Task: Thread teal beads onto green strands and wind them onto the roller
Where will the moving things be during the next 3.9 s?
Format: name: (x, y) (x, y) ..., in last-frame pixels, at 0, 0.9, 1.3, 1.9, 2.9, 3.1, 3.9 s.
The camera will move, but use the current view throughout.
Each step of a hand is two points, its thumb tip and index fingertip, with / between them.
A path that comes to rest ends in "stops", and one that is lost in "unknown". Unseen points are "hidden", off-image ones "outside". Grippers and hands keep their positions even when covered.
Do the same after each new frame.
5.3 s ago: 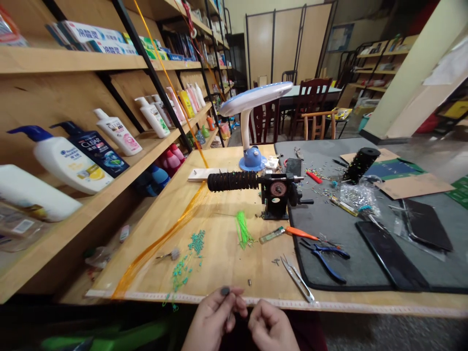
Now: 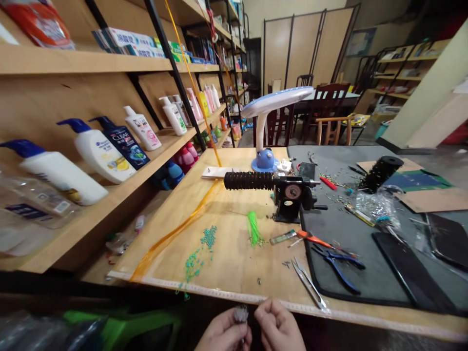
light gray bead holder with wire loops: hidden (246, 317) (241, 316) (235, 316) (238, 318) stops
right hand: (258, 306)/(260, 320) (256, 308)/(256, 322) (256, 308)/(257, 321) (251, 319)/(260, 335) (249, 316)/(259, 333) (253, 312)/(258, 329) (257, 305)/(263, 323)

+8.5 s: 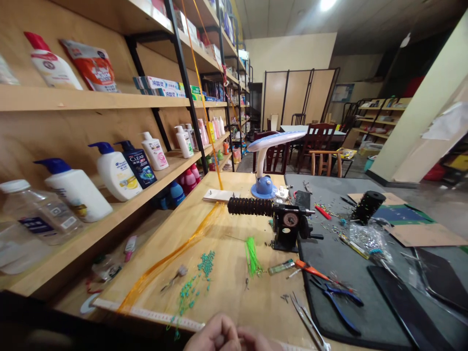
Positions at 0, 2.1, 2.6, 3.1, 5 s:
silver thread snips: (309, 323) hidden hidden (304, 348) (283, 302)

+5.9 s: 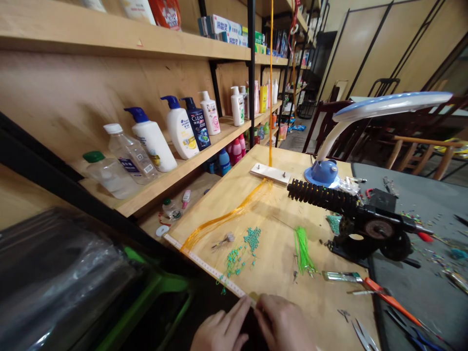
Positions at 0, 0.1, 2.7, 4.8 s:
left hand: (245, 329)/(251, 302) (243, 327)/(251, 302) (243, 329)/(254, 306) (283, 301)/(276, 313)

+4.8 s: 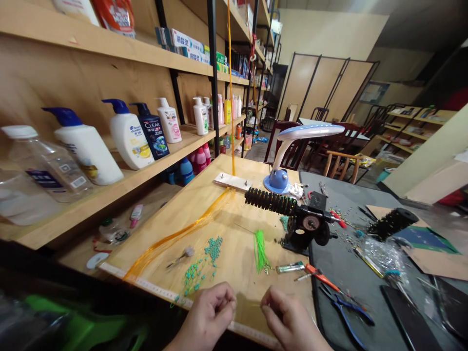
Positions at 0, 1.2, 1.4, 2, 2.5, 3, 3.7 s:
left hand: (238, 300)/(231, 314) (243, 307)/(237, 315) (239, 298)/(232, 310) (232, 297)/(237, 293) (260, 305)/(263, 308) (265, 300)/(267, 300) (271, 308)/(267, 308)
right hand: (262, 307)/(262, 316) (248, 307)/(243, 313) (260, 307)/(257, 316) (271, 296)/(272, 303) (271, 294)/(271, 306) (273, 293)/(275, 304) (276, 287)/(277, 298)

